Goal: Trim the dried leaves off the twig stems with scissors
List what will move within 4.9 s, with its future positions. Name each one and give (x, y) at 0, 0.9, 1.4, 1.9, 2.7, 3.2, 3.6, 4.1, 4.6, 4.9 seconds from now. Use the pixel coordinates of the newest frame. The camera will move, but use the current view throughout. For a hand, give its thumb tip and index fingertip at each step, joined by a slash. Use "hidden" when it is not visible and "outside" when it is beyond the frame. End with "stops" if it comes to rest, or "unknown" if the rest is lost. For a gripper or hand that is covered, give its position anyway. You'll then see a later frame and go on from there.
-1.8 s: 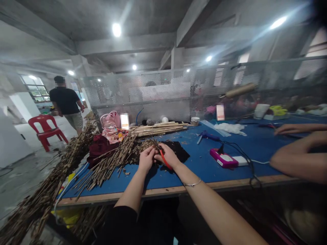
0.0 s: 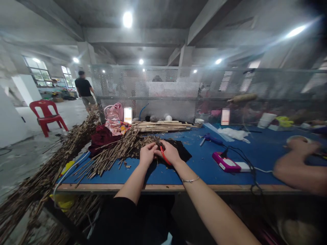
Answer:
left hand: (158, 145)/(156, 142) (159, 146)/(157, 143) (158, 146)/(156, 142) (158, 145)/(159, 143) (158, 149)/(159, 146) (159, 147)/(159, 145) (160, 147)/(161, 146) (159, 147)/(160, 145) stops

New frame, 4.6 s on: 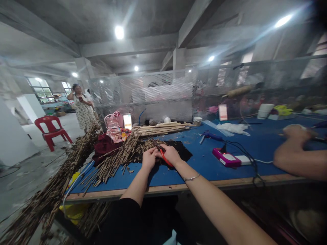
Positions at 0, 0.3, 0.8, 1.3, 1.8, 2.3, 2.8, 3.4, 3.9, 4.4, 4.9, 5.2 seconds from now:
red-handled scissors: (162, 153) (162, 153) (164, 144) (163, 153) stops
right hand: (156, 154)/(158, 148) (156, 153)/(158, 146) (159, 145)/(160, 137) (156, 155)/(159, 144) (155, 155)/(159, 143) (157, 155)/(159, 146) (157, 154)/(160, 148) (155, 156)/(159, 146) (156, 155)/(159, 150) (155, 156)/(158, 148) (156, 155)/(159, 146) (156, 154)/(160, 149)

